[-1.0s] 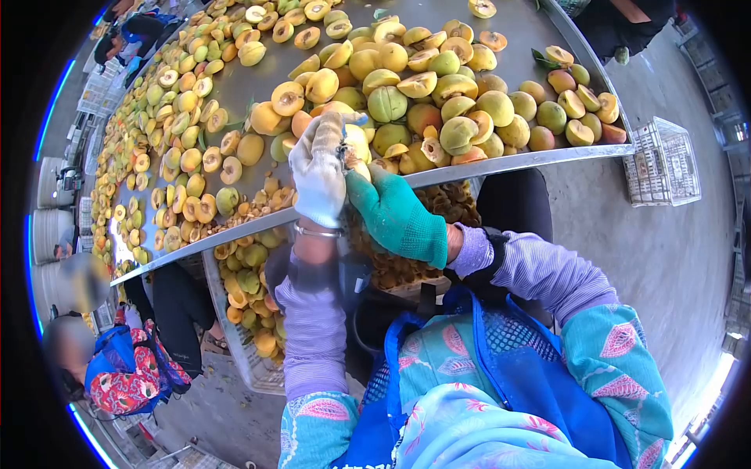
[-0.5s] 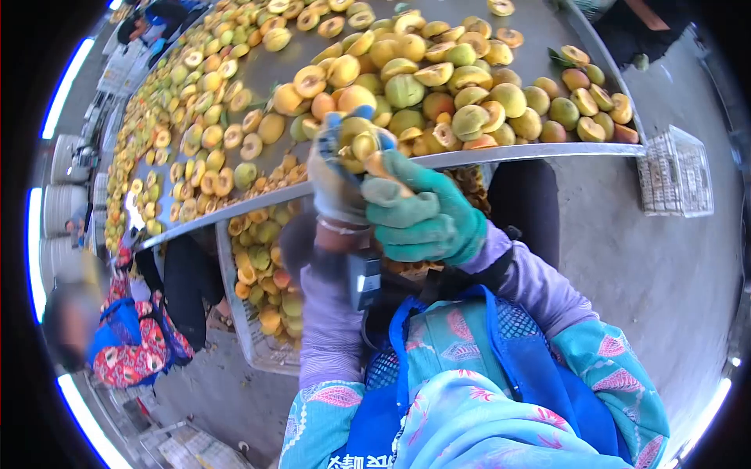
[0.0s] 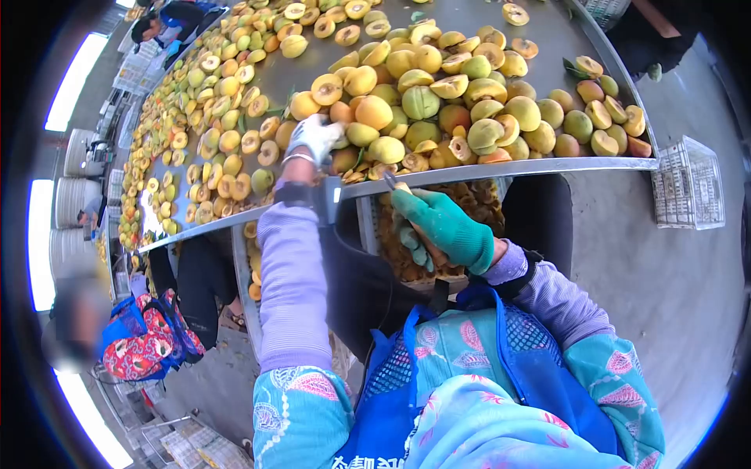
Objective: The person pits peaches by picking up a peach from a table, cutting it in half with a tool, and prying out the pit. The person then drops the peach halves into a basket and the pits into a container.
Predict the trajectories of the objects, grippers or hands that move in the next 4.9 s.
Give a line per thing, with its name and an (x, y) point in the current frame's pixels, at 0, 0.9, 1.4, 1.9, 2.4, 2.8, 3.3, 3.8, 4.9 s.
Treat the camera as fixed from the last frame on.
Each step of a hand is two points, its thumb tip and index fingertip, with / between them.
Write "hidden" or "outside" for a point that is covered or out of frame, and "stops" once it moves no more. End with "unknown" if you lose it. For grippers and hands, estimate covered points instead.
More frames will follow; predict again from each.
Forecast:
wooden-handled pitting tool: (415, 218) (372, 165) (373, 164) (387, 178) (416, 233) (399, 172) (377, 155) (388, 163) (413, 162)
yellow peach half: (334, 136) (373, 149) (379, 145) (390, 149) hidden hidden hidden hidden hidden
yellow peach half: hidden hidden hidden hidden hidden (327, 129) (371, 139) (395, 145) (418, 151)
left hand: (340, 124)/(326, 121) (337, 128)/(352, 116) (353, 119)/(371, 116) (366, 126)/(396, 130) (305, 183)/(291, 185) (330, 132)/(330, 113) (338, 111)/(369, 107) (382, 113)/(404, 126) (420, 115)/(432, 127)
right hand: (396, 189)/(398, 219) (371, 166)/(386, 168) (372, 171)/(376, 185) (394, 164)/(389, 197) (409, 206)/(407, 239) (395, 175)/(400, 187) (371, 160)/(386, 160) (386, 180)/(387, 175) (415, 160)/(402, 195)

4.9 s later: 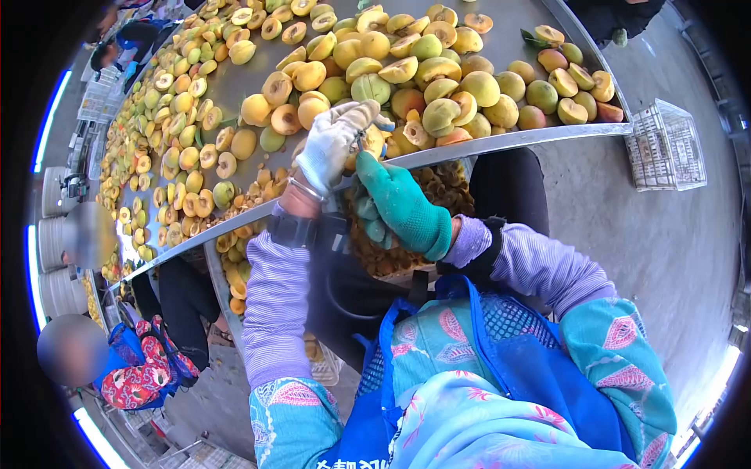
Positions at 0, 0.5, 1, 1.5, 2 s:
wooden-handled pitting tool: (361, 155) (365, 184) (385, 228) (316, 162) (339, 144)
yellow peach half: hidden (298, 156) (298, 156) (283, 150) (331, 129)
left hand: (365, 105)/(380, 115) (352, 115)/(386, 133) (225, 205)/(214, 209) (243, 131)/(281, 118) (301, 110)/(322, 105)
right hand: (362, 153)/(356, 192) (372, 166)/(375, 202) (373, 199)/(370, 236) (317, 168)/(335, 168) (334, 147)/(343, 154)

